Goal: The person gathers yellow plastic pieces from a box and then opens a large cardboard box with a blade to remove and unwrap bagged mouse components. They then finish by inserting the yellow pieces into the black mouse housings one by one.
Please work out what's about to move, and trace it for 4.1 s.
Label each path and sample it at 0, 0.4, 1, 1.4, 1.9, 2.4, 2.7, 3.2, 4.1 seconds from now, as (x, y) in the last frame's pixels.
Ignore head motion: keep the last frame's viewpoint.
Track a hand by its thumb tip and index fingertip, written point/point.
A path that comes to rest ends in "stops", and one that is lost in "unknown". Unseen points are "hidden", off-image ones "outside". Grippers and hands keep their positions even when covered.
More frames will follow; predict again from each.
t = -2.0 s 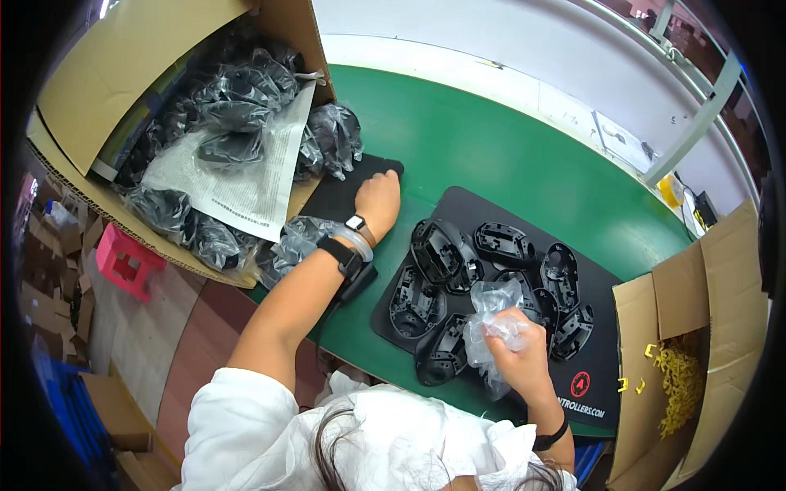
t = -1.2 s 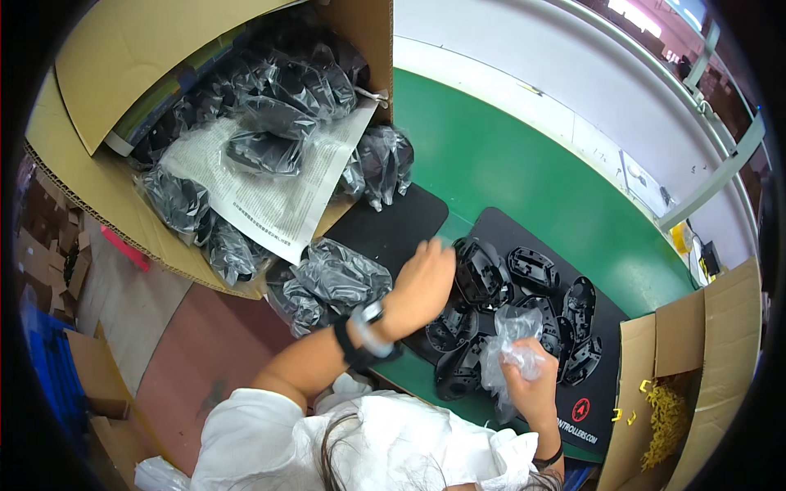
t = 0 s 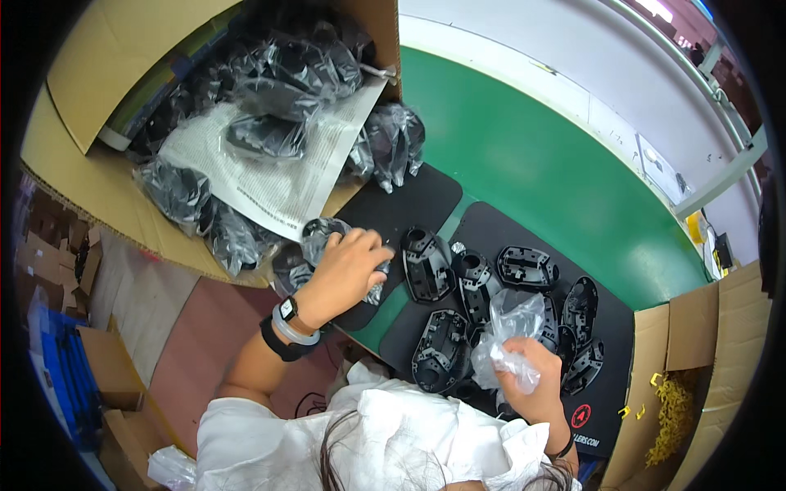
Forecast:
bunch of clear plastic bags: (508, 339) (490, 354) (537, 317) (557, 335) (541, 328) (524, 327) (575, 343) (566, 375) (543, 342)
black mouse housing: (344, 252) (363, 271) (396, 303) stops
black mouse housing: (291, 266) (291, 266) (313, 265) (376, 247) (389, 274) (448, 308) (485, 327) (485, 327) hidden
black mouse housing: (395, 141) (395, 141) (395, 141) (395, 141) (395, 141) (395, 141) (395, 141) (431, 191) (457, 264)
left hand: (383, 274)/(388, 254) (487, 313)/(486, 304) (322, 313)/(332, 309) (451, 285)/(458, 277) (358, 257)/(352, 249) (513, 298)/(515, 290) (448, 180)/(467, 173) (429, 243)/(429, 242) (405, 227)/(391, 237)
right hand: (502, 372)/(509, 350) (486, 349)/(497, 316) (538, 331)/(550, 329) (552, 351)/(567, 350) (545, 344)/(550, 332) (524, 339)/(538, 329) (603, 331)/(597, 316) (589, 367)/(592, 341) (545, 341)/(553, 333)

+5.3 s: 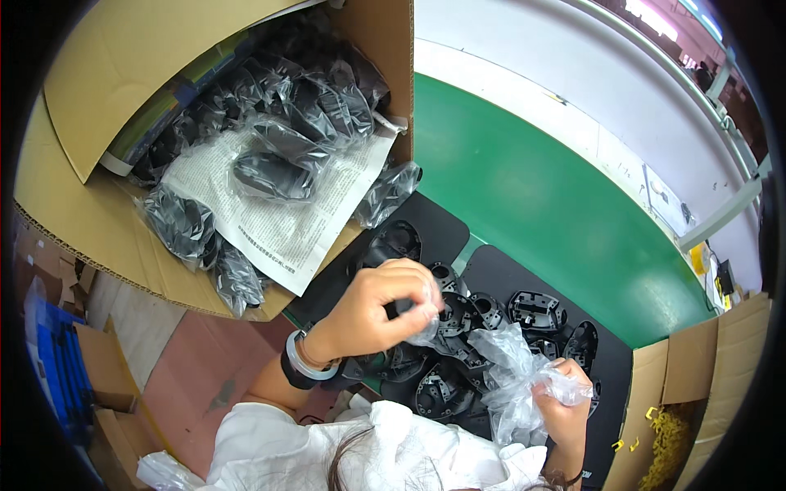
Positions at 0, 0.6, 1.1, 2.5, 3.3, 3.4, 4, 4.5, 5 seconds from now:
bunch of clear plastic bags: (522, 383) (537, 401) (530, 393) (533, 395) (513, 416) (525, 408) (534, 383) (572, 454) (543, 439)
black mouse housing: (388, 193) (373, 218) (415, 293) (415, 293) (415, 293) (415, 293) hidden hidden hidden
black mouse housing: hidden hidden hidden (387, 239) (351, 263) stops
left hand: (427, 307)/(417, 305) (354, 237)/(340, 242) (410, 287)/(397, 290) (426, 220)/(412, 213) (545, 383)/(542, 373) (560, 415)/(571, 378) (523, 379)/(534, 352) outside/(593, 419) (498, 438)/(524, 393)
right hand: (530, 390)/(547, 388) (546, 415)/(561, 412) (540, 402)/(564, 385) (533, 410)/(552, 389) (499, 413)/(530, 357) (508, 407)/(527, 372) (518, 410)/(560, 385) (572, 469)/(577, 436) (511, 476)/(592, 470)

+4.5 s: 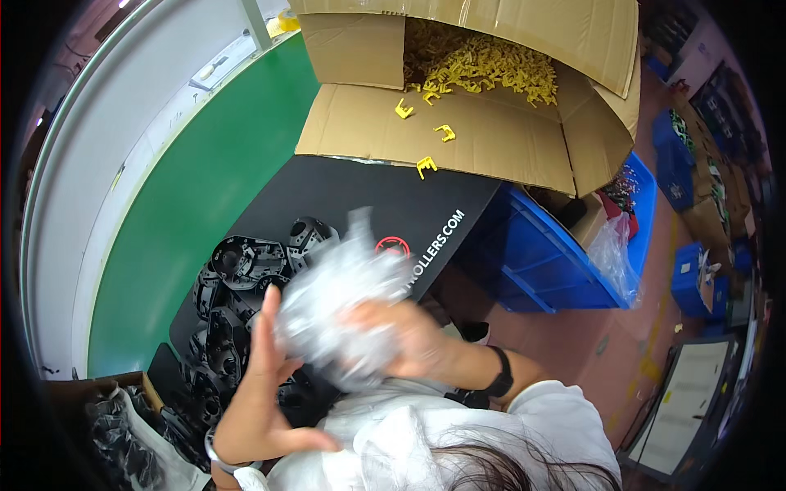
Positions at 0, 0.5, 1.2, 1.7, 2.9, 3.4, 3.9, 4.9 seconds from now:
bunch of clear plastic bags: (338, 307) (246, 387) (328, 439) (325, 445) (275, 474) (291, 427) (362, 386) (475, 134)
heap of yellow plastic pieces: (491, 68) (491, 68) (491, 68) (491, 68) (491, 68) (491, 68) (491, 68) (445, 84)
left hand: (342, 454)/(254, 304) (262, 413)/(223, 376) (410, 444)/(357, 455) (307, 424)/(300, 407) (250, 482)/(228, 462) (304, 454)/(257, 449) (303, 403)/(290, 387) (273, 411)/(269, 406)
right hand: (353, 316)/(322, 288) (276, 436)/(257, 368) (330, 450)/(307, 456) (332, 463)/(305, 466) outside/(281, 490) (259, 428)/(281, 415) (329, 382)/(341, 381) (468, 93)/(454, 71)

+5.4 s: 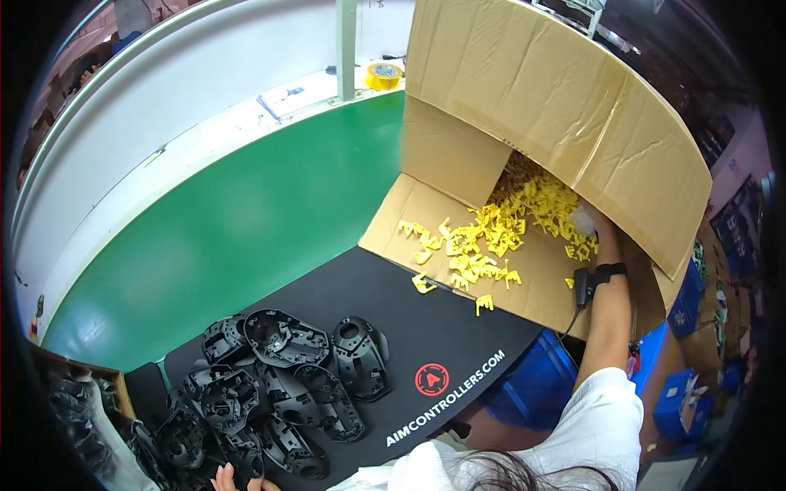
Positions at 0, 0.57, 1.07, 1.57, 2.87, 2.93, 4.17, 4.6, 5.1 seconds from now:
bunch of clear plastic bags: (583, 221) (564, 251) (526, 285) (512, 229) (555, 293) (538, 293) (582, 215) stops
black mouse housing: (239, 448) (239, 448) (239, 448) (239, 448) (239, 448) (239, 448) (184, 422) (200, 418) (187, 434)
heap of yellow plastic pieces: (510, 221) (476, 246) (464, 251) stops
left hand: (261, 478)/(258, 473) (264, 480)/(256, 473) (257, 475)/(256, 473) (255, 479)/(253, 474) (259, 471)/(260, 468) (255, 476)/(255, 473) (167, 454)/(156, 416) (203, 439)/(206, 391) (198, 443)/(207, 392)
right hand: (569, 206)/(565, 189) (573, 215)/(571, 198) (530, 243)/(519, 220) (516, 202)/(506, 197) (558, 258)/(552, 253) (543, 252)/(537, 247) (435, 365)/(430, 348) (396, 304)/(405, 303) (401, 298)/(387, 272)

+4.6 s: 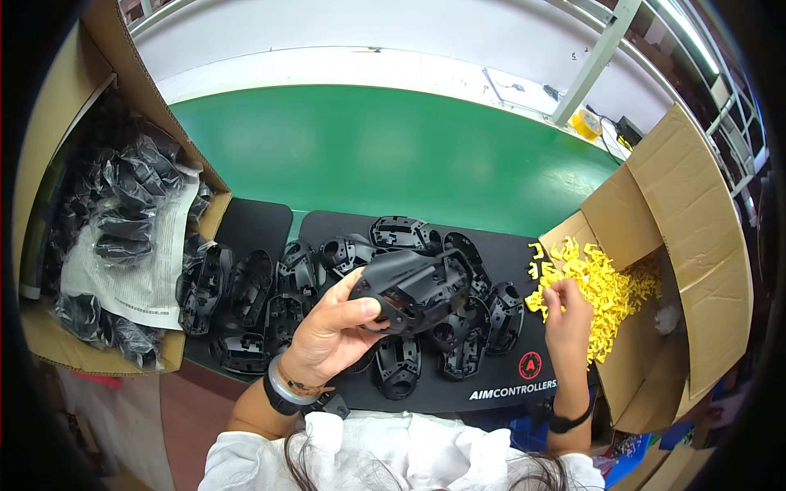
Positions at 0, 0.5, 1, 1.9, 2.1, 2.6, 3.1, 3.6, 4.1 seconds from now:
black mouse housing: (411, 290) (408, 302) (414, 311) (395, 269) (404, 285) (404, 299) (297, 152) stops
black mouse housing: (504, 318) (504, 318) (504, 318) (504, 318) (504, 318) (504, 318) (504, 318) (503, 301) (520, 279)
small yellow plastic piece: hidden (557, 295) (413, 310) (385, 269) (381, 281) (409, 285) (332, 148) stops
small yellow plastic piece: hidden hidden hidden hidden hidden hidden hidden (543, 245) (533, 300)
left hand: (372, 310)/(392, 269) (371, 312)/(402, 270) (421, 324)/(433, 285) (401, 306)/(408, 267) (404, 299)/(413, 276) (414, 304)/(406, 271) (445, 376)/(460, 350) (506, 337)/(518, 308) (489, 266)/(492, 253)
right hand: (550, 299)/(555, 302) (549, 297)/(552, 274) (445, 323)/(453, 313) (414, 301)/(418, 287) (433, 320)/(430, 288) (442, 273)/(440, 268) (540, 231)/(537, 224) (542, 252)/(543, 247) (532, 297)/(532, 275)

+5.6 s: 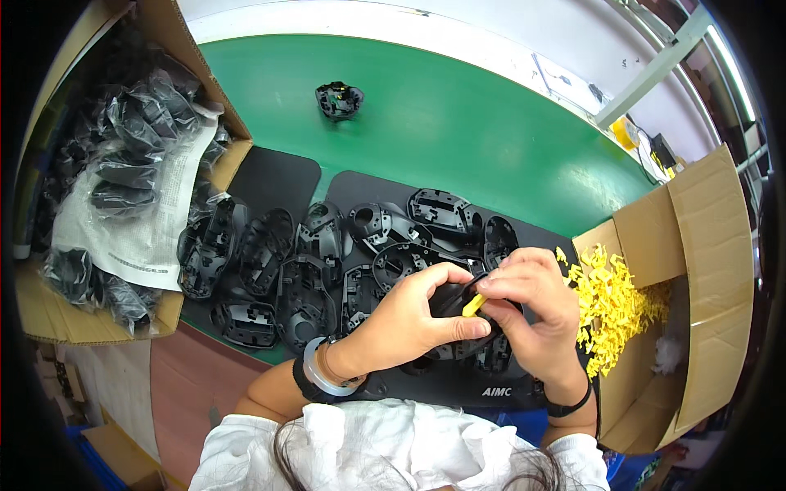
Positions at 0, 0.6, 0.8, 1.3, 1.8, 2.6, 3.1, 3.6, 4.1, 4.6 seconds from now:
black mouse housing: (464, 313) (463, 293) (466, 299) (416, 136) stops
black mouse housing: (500, 239) (500, 239) (500, 239) (500, 239) (486, 239) (485, 307) (480, 313) (487, 291) (477, 133) (477, 133)
small yellow plastic piece: (473, 304) (466, 290) (470, 297) (416, 111) stops
small yellow plastic piece: hidden hidden hidden hidden hidden (559, 259) (472, 292) (491, 277) (498, 124) (498, 124)
left hand: (483, 328)/(470, 281) (478, 306)/(473, 274) (479, 310)/(472, 278) (472, 318)/(459, 231) (473, 318)/(502, 300) (482, 312)/(486, 262) (487, 306)/(491, 270) (495, 300)/(492, 264) (487, 331)/(498, 279) (489, 360)/(526, 344)
right hand: (484, 304)/(482, 287) (499, 285)/(499, 253) (481, 291)/(488, 280) (508, 130)/(492, 131) (499, 252)/(514, 230) (559, 268)/(565, 258) (502, 296)/(471, 274) (501, 279)/(495, 263) (531, 143)/(525, 142) (535, 341)/(544, 323)

